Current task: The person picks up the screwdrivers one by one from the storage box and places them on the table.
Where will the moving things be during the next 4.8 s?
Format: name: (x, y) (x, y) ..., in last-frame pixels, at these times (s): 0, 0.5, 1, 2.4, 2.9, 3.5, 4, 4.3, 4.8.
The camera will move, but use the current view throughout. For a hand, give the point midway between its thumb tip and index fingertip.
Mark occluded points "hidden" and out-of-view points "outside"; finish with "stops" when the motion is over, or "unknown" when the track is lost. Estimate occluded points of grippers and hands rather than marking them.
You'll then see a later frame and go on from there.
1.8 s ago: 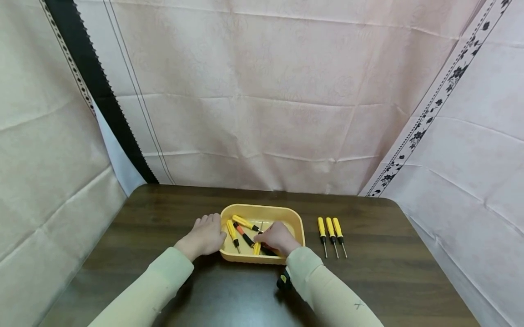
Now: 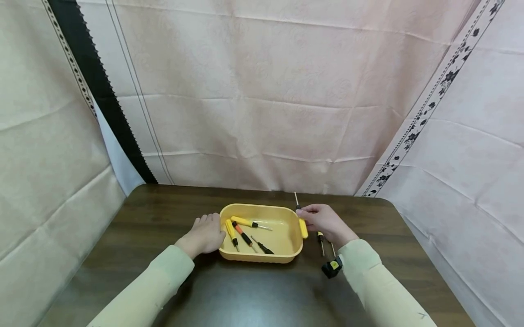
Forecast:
yellow-handled screwdriver: (302, 223) (338, 230) (347, 239) stops
right hand: (296, 213) (331, 222) (343, 234) (341, 234) (342, 235) (342, 236) (343, 233) (347, 229) (343, 214)

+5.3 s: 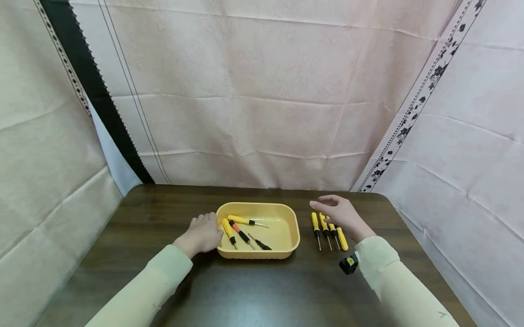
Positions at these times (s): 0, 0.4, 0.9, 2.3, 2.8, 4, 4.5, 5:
black screwdriver: (261, 243) (261, 243) (261, 243) (261, 243) (258, 243) (288, 214) (305, 213) (323, 213)
right hand: (314, 202) (290, 205) (270, 218) (262, 243) (261, 248) (284, 211) (302, 208) (320, 209)

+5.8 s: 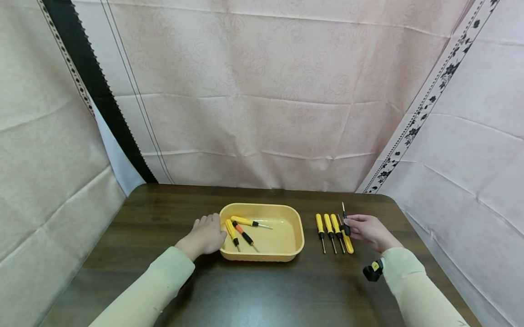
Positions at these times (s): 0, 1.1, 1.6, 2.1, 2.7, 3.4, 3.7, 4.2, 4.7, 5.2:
black screwdriver: (346, 224) (352, 235) stops
right hand: (344, 220) (349, 235) (348, 237) (348, 238) (349, 237) (352, 228) (342, 212) (312, 199) (281, 200) (259, 210)

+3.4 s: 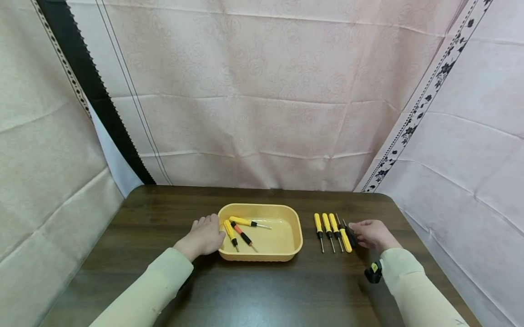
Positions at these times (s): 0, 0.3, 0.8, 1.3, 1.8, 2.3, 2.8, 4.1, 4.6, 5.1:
yellow-handled screwdriver: (246, 223) (246, 223) (246, 223) (246, 223) (246, 223) (246, 223) (246, 223) (257, 229) stops
right hand: (350, 227) (340, 211) (310, 199) (279, 199) (258, 210) (250, 219) (249, 223) (261, 234) stops

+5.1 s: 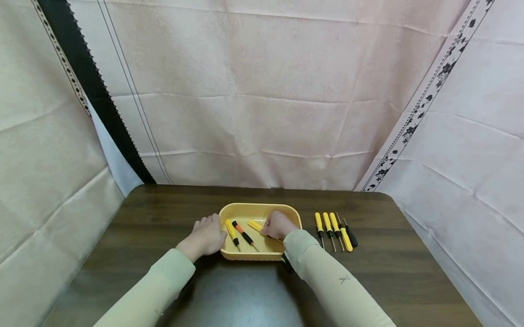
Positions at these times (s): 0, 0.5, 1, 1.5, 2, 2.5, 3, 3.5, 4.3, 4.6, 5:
yellow-handled screwdriver: (259, 228) (259, 229) (264, 208) (291, 197) (334, 203) (350, 213) (354, 223) stops
right hand: (262, 233) (262, 233) (266, 213) (291, 200) (333, 207) (348, 217) (352, 228) stops

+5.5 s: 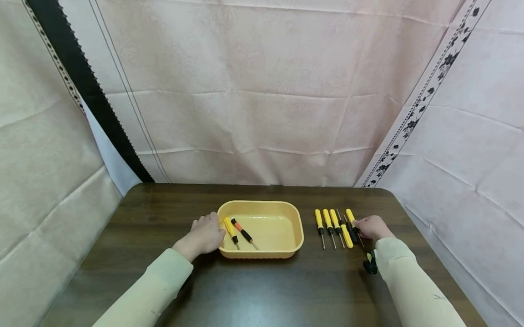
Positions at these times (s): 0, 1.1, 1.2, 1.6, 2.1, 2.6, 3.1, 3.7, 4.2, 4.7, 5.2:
right hand: (354, 228) (340, 204) (333, 201) (307, 199) (275, 208) (252, 228) (250, 236) stops

